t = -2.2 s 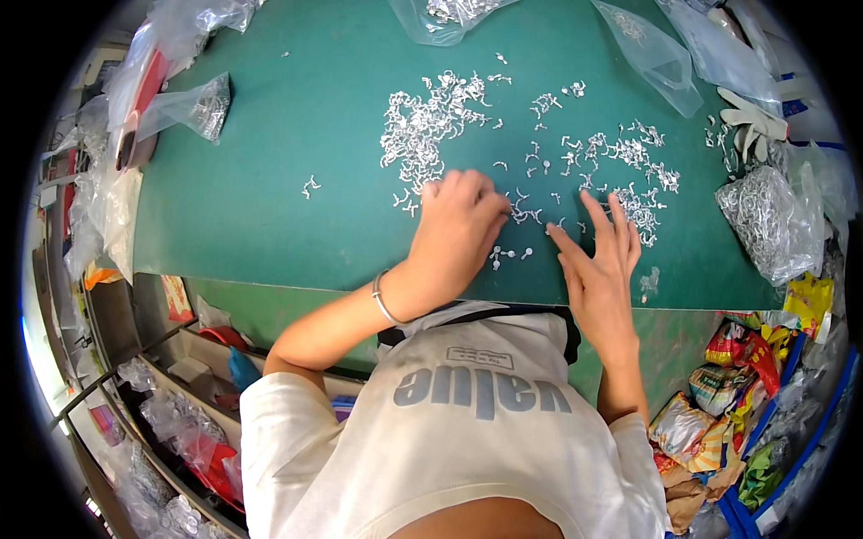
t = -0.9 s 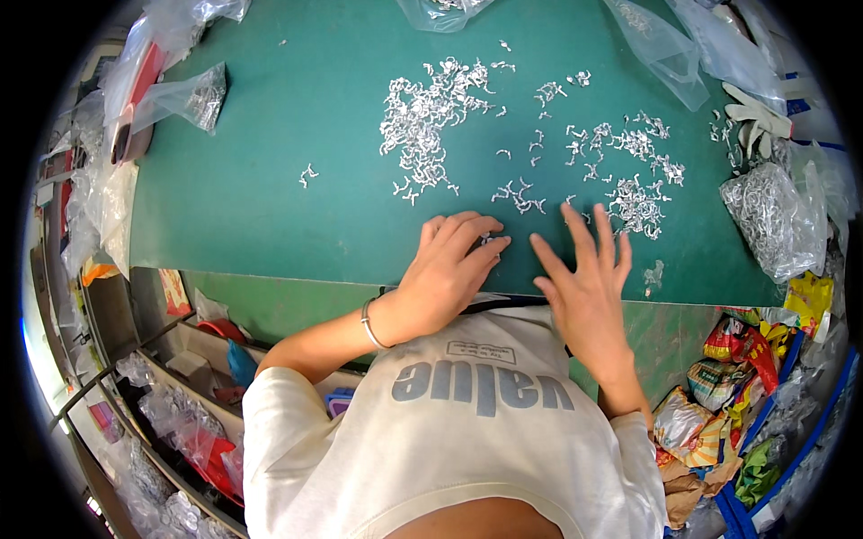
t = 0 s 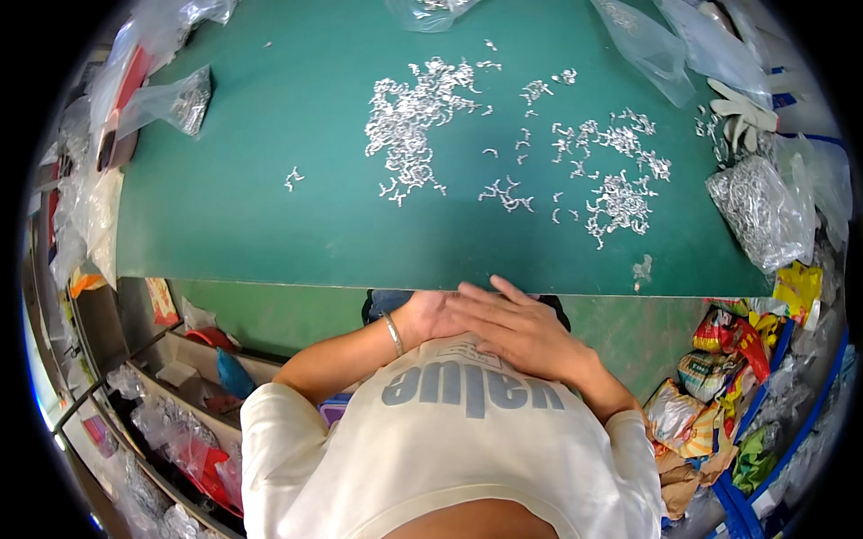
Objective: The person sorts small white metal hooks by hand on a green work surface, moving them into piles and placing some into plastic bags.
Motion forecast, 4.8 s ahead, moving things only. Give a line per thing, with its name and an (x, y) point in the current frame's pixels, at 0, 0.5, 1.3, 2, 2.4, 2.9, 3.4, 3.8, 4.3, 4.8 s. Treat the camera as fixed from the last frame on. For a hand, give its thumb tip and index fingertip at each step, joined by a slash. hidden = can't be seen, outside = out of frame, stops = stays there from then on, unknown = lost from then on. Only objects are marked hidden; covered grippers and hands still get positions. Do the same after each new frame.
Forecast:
handful of round-headed metal pieces: hidden hidden hidden hidden (584, 255) (568, 336) (568, 307) (568, 300) (568, 288) (507, 204)
pile of white metal hooks: (620, 205) (620, 205) (620, 205) (620, 205) (620, 205) (620, 205) (620, 205) (561, 167) (516, 181) (508, 157)
left hand: (466, 254)/(506, 266) (522, 309)/(534, 323) (580, 225)/(577, 221) (589, 197)/(589, 185) (563, 234)/(579, 250) (564, 316)/(581, 329) (559, 290)/(578, 296) (544, 325)/(562, 329) (557, 278)/(583, 265) (496, 190)/(517, 173)
right hand: (482, 344)/(461, 306) (616, 256)/(607, 233) (600, 276)/(608, 251) (659, 247)/(655, 220) (609, 281)/(620, 252) (578, 301)/(596, 258) (577, 321)/(597, 278) (517, 220)/(551, 167) (622, 180)/(648, 146) (627, 238)/(623, 217)

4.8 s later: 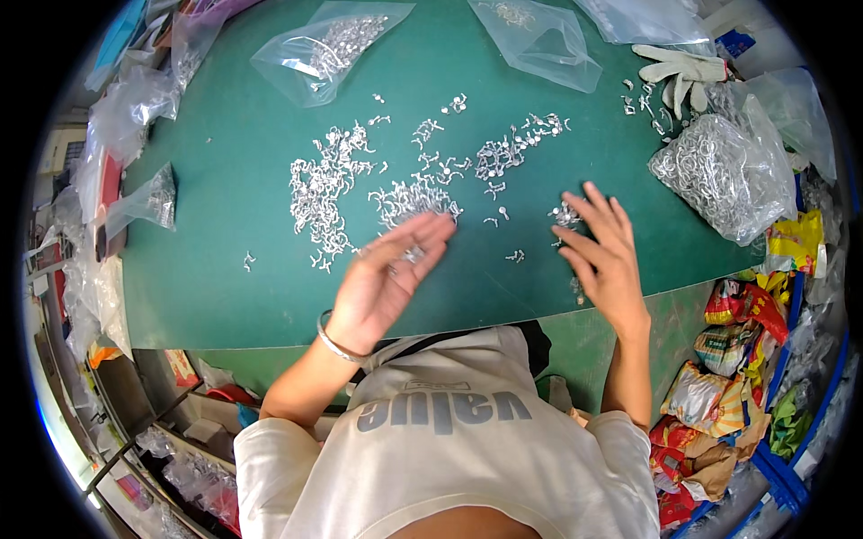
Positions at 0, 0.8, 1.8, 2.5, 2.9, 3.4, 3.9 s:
handful of round-headed metal pieces: (411, 255) hidden hidden (297, 108) hidden hidden hidden
left hand: (409, 239)/(434, 214) (445, 251)/(473, 263) (516, 286)/(517, 275) (269, 92)/(301, 82) (342, 104)/(332, 81) (473, 282)/(496, 271) (477, 290)/(491, 266)
right hand: (566, 250)/(556, 230) (569, 262)/(534, 234) (584, 254)/(587, 223) (588, 247)/(586, 224) (581, 249)/(596, 215) (571, 248)/(579, 212) (511, 322)/(512, 276)

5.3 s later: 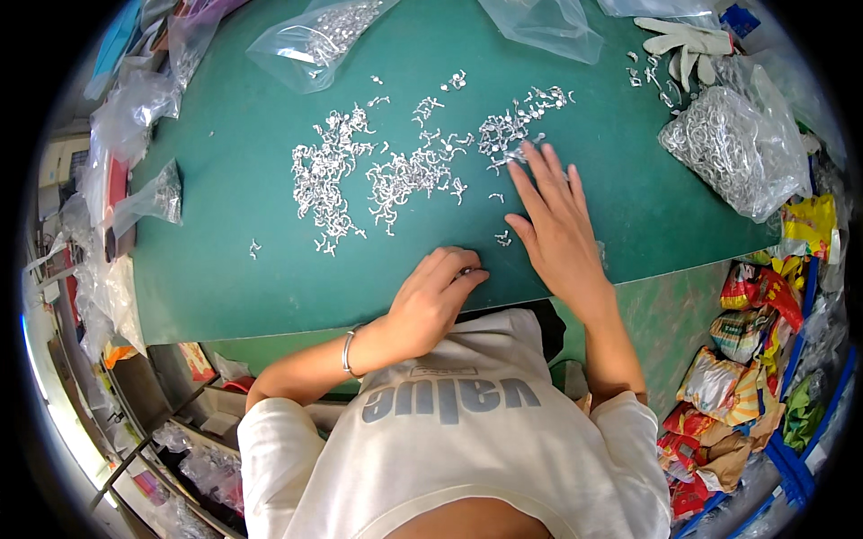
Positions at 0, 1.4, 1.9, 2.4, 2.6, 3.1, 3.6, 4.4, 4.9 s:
left hand: (463, 286)/(481, 274) (480, 213)/(497, 186) (512, 229)/(512, 194) (512, 252)/(532, 219) (497, 274)/(522, 245) (435, 286)/(445, 249) (434, 232)/(469, 186) (499, 244)/(505, 193) (500, 269)/(501, 214)
right hand: (514, 213)/(522, 163) (545, 261)/(548, 212) (543, 245)/(548, 197) (541, 289)/(545, 239) (540, 298)/(545, 240) (477, 329)/(479, 256) (506, 243)/(507, 185) (549, 207)/(557, 165) (551, 204)/(560, 160)

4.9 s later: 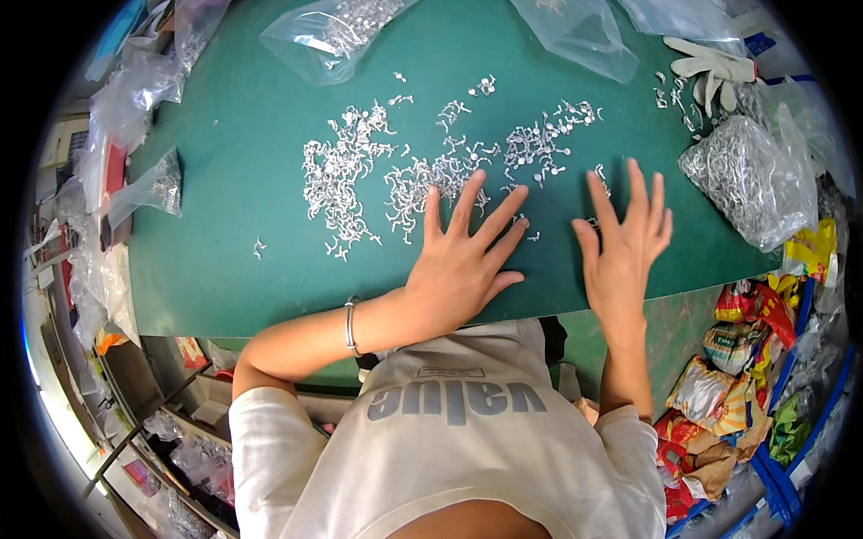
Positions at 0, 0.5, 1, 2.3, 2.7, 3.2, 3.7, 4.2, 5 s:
left hand: (514, 281)/(520, 227) (510, 276)/(527, 228) (459, 313)/(471, 269) (497, 218)/(514, 188) (480, 240)/(503, 210) (450, 261)/(484, 232) (459, 290)/(476, 255) (486, 216)/(505, 178) (454, 219)/(465, 187)
right hand: (570, 220)/(584, 177) (543, 298)/(551, 251) (494, 342)/(487, 286) (562, 275)/(571, 224) (552, 304)/(560, 245) (534, 324)/(548, 257) (501, 328)/(515, 256) (518, 221)/(523, 173) (522, 319)/(524, 274)

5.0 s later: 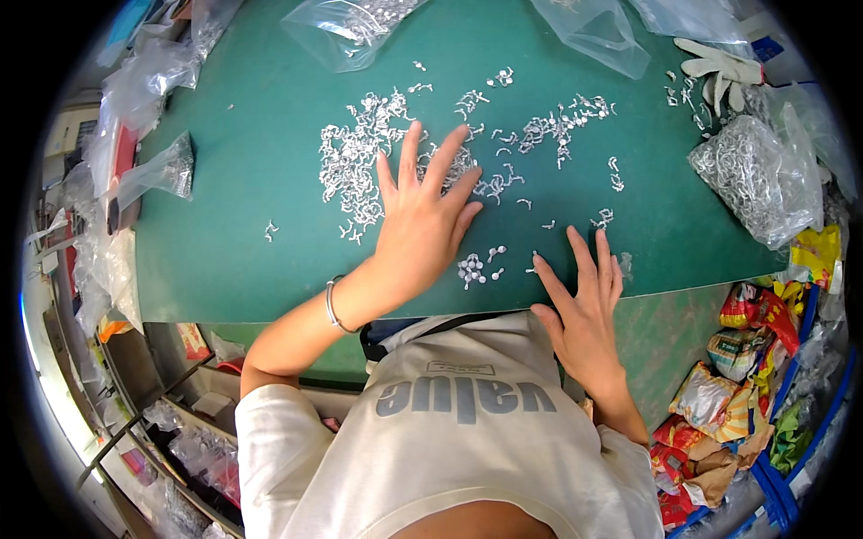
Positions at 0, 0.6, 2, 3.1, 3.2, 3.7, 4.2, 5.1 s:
handful of round-headed metal pieces: (477, 267) (477, 267) (477, 267) (443, 287) (431, 296) (381, 334) (336, 75) hidden
cluster of mixed metal hooks and studs: (562, 123) (562, 123) (562, 123) (562, 123) (562, 123) (562, 123) (562, 123) (569, 162)
left hand: (468, 207)/(480, 176) (463, 250)/(483, 222) (457, 259)/(470, 220) (444, 257)/(498, 265) (447, 256)/(498, 262) (405, 307)/(426, 315) (326, 49)/(354, 47) (526, 200)/(540, 151)
right hand: (534, 311)/(536, 265) (527, 304)/(530, 254) (510, 300)/(507, 244) (466, 349)/(451, 287) (469, 365)/(450, 311) (508, 291)/(493, 281) (506, 284)/(493, 275) (547, 229)/(550, 172)

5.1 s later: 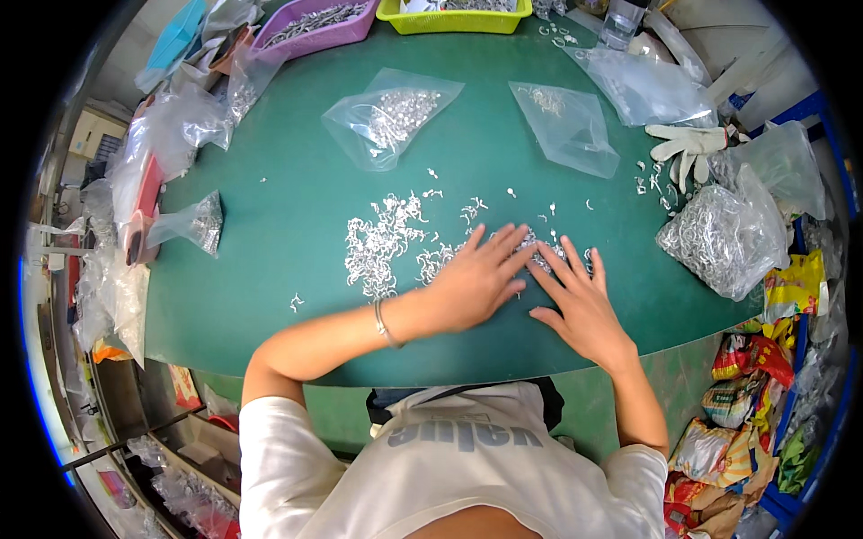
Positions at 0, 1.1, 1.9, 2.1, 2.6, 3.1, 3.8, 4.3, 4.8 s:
cluster of mixed metal hooks and studs: (553, 253) (574, 262) (574, 262) (574, 261) (574, 261) (574, 261) (570, 262) (573, 268) (578, 264)
left hand: (517, 287)/(529, 245) (496, 333)/(511, 290) (480, 309)/(492, 270) (494, 309)/(507, 273) (504, 317)/(517, 282) (506, 342)/(523, 305) (500, 333)/(519, 297) (487, 334)/(504, 292) (495, 318)/(507, 271)
right hand: (534, 312)/(536, 263) (550, 324)/(564, 286) (536, 330)/(544, 290) (530, 325)/(536, 286) (534, 317)/(540, 280) (539, 315)/(545, 280) (569, 294)/(548, 263) (571, 314)/(559, 278) (570, 309)/(582, 275)

